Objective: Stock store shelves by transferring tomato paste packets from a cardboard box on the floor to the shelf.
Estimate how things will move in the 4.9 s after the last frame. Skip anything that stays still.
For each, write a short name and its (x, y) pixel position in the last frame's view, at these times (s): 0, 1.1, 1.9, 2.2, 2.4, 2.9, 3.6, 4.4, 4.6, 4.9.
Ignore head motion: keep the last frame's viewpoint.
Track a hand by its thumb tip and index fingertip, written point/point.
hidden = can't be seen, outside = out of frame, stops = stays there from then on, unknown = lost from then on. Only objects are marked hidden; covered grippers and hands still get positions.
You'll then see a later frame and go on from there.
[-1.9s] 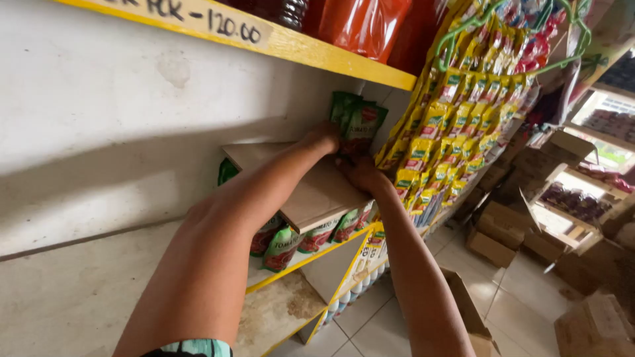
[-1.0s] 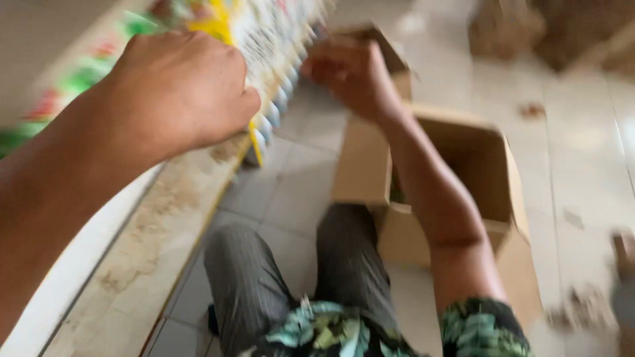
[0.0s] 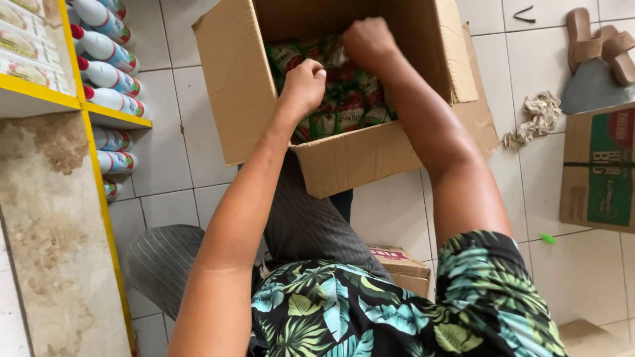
green tomato paste packet: (335, 55) (361, 33) outside hidden hidden hidden hidden hidden hidden hidden
left hand: (324, 70)/(320, 68) (337, 46)/(337, 53) outside unknown
right hand: (354, 46)/(355, 49) (375, 62)/(380, 65) outside unknown

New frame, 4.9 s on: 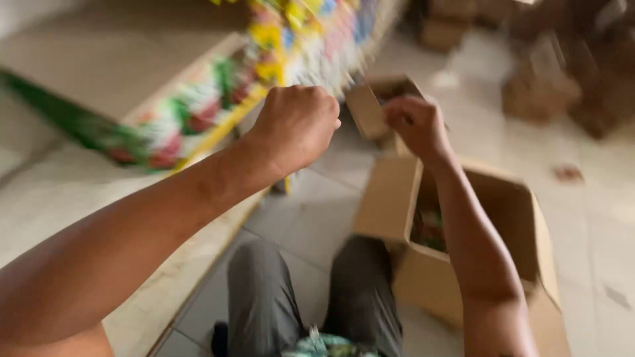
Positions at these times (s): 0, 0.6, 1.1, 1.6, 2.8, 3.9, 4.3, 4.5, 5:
green tomato paste packet: hidden (455, 225) (465, 233) (460, 227) (471, 205) (466, 139) (209, 37) outside outside
left hand: (325, 126)/(319, 126) (448, 237)/(439, 235) (442, 224)/(435, 223) (458, 212)/(460, 211) (449, 206)/(453, 198) (425, 144)/(431, 133) (161, 109)/(167, 84) (14, 23)/(3, 32) outside
right hand: (390, 115)/(386, 111) (452, 248)/(447, 236) (470, 238)/(475, 236) (480, 226)/(479, 229) (489, 223)/(481, 218) (462, 151)/(467, 142) (240, 25)/outside outside outside

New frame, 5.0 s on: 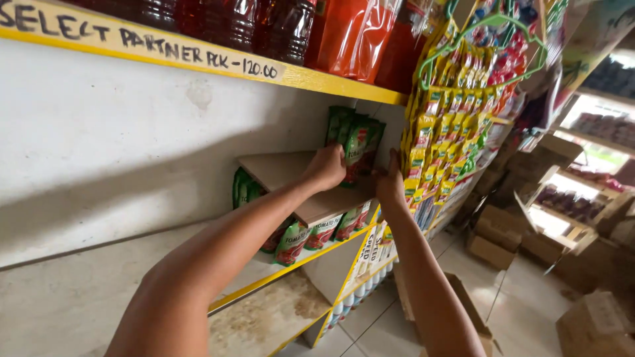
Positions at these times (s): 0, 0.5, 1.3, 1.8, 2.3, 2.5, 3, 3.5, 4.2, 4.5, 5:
green tomato paste packet: (358, 149) (376, 144) (372, 137) (372, 133) hidden hidden hidden hidden hidden hidden hidden
left hand: (342, 158)/(342, 159) (356, 162)/(357, 160) (358, 165)/(362, 160) (354, 174)/(353, 175) (450, 354)/(447, 353) outside outside outside outside outside outside
right hand: (379, 172)/(391, 149) (369, 184)/(368, 172) (370, 185)/(371, 182) (371, 261)/(368, 244) (486, 351)/(479, 355) outside outside outside outside outside outside

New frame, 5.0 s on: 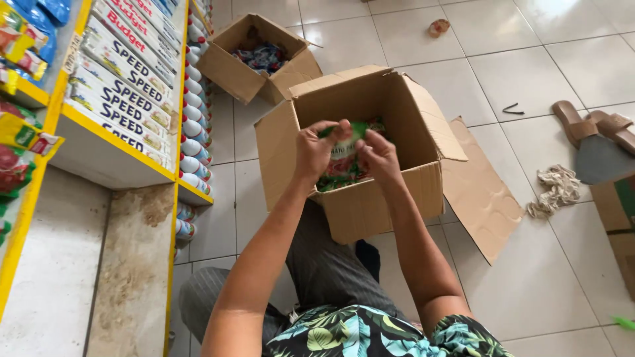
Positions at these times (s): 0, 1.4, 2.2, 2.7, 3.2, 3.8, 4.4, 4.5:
green tomato paste packet: (344, 147) outside outside outside outside hidden hidden hidden
left hand: (346, 126)/(347, 129) outside outside outside outside (143, 137)/(122, 151) (350, 158)/(355, 154) (342, 165)/(345, 161)
right hand: (355, 145)/(351, 137) outside outside outside outside (213, 129)/(206, 123) (373, 173)/(369, 166) (375, 181)/(374, 175)

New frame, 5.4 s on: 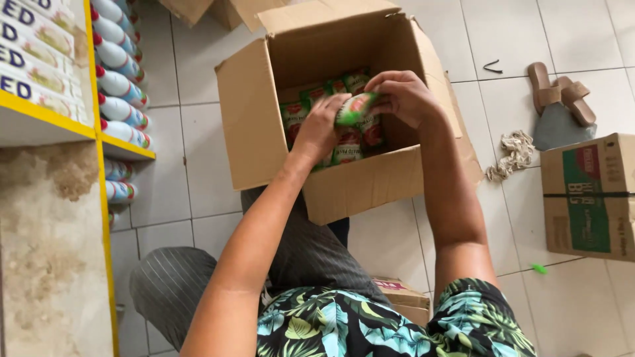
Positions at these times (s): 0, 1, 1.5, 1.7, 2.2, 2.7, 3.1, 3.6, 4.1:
green tomato paste packet: (355, 108) (319, 80) (339, 88) (336, 99) (333, 80) outside hidden hidden hidden
left hand: (354, 127)/(350, 94) (329, 91)/(334, 85) (323, 87)/(320, 90) (316, 83)/(317, 100) (312, 107)/(311, 97) unknown
right hand: (378, 84)/(369, 87) (354, 89)/(346, 86) (357, 99)/(355, 102) (356, 99)/(354, 103) (347, 80)/(337, 80) outside unknown

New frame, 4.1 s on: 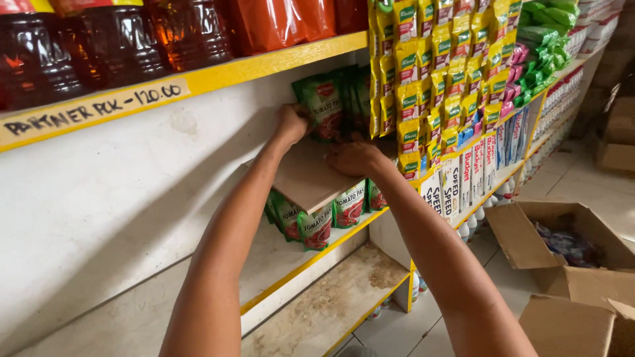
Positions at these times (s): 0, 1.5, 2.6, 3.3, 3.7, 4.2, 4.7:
green tomato paste packet: (323, 107) hidden hidden hidden hidden hidden (309, 90)
left hand: (310, 119)/(311, 117) outside (630, 354)/(632, 353) outside outside outside (599, 333)/(607, 329)
right hand: (326, 157)/(332, 153) outside outside outside outside outside outside

